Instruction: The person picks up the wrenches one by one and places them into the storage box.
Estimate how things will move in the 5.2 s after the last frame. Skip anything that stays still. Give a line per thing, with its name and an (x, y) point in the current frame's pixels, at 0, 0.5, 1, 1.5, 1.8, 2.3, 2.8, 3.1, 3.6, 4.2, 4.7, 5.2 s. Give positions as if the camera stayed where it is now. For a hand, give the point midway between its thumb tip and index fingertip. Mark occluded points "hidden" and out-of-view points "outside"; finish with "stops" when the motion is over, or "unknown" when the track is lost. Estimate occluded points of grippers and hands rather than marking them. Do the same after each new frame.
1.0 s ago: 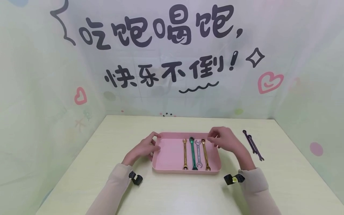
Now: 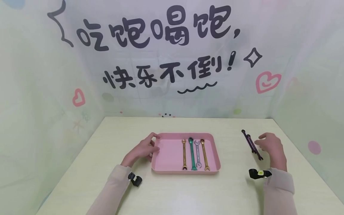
purple wrench: (255, 148) (255, 147) (255, 148) (257, 146) (257, 142) (246, 135) (237, 132) (235, 132) (232, 130) (223, 133) (217, 134) (208, 133)
right hand: (253, 140) (249, 146) (249, 147) (252, 146) (251, 141) (238, 134) (231, 130) (228, 129) (224, 128) (217, 129) (210, 130) (203, 129)

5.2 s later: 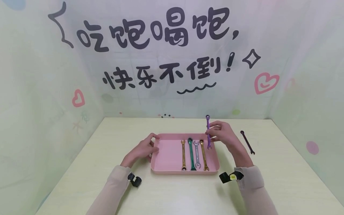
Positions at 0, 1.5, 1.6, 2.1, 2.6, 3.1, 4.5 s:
purple wrench: (209, 132) (182, 143) (181, 145) (178, 154) stops
right hand: (202, 129) (178, 141) (175, 143) (173, 150) (172, 152) (169, 158) (197, 136)

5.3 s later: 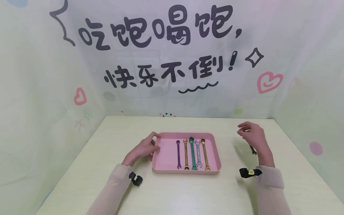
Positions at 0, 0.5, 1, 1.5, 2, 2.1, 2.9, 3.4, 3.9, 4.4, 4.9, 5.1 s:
dark purple wrench: (249, 143) (249, 143) (249, 144) (249, 146) (251, 147) (251, 147) (247, 141) (244, 137) (241, 134) (234, 132) (230, 131) (228, 132)
right hand: (233, 129) (246, 139) (246, 146) (244, 146) (245, 147) (246, 147) (242, 140) (238, 136) (233, 132) (227, 129) (224, 129) (221, 129)

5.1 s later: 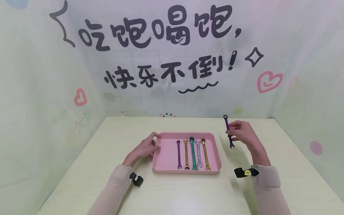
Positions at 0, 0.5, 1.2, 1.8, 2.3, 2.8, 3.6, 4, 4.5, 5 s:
dark purple wrench: (228, 131) (222, 132) (215, 132) (206, 133) (199, 135) (189, 138) (176, 149) (174, 153) stops
right hand: (222, 129) (216, 130) (208, 130) (201, 131) (193, 132) (184, 136) (171, 145) (169, 152) stops

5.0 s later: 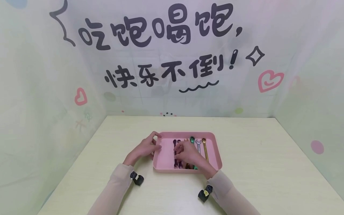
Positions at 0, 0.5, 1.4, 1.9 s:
right hand: (169, 154) (170, 153) (193, 132) (215, 129)

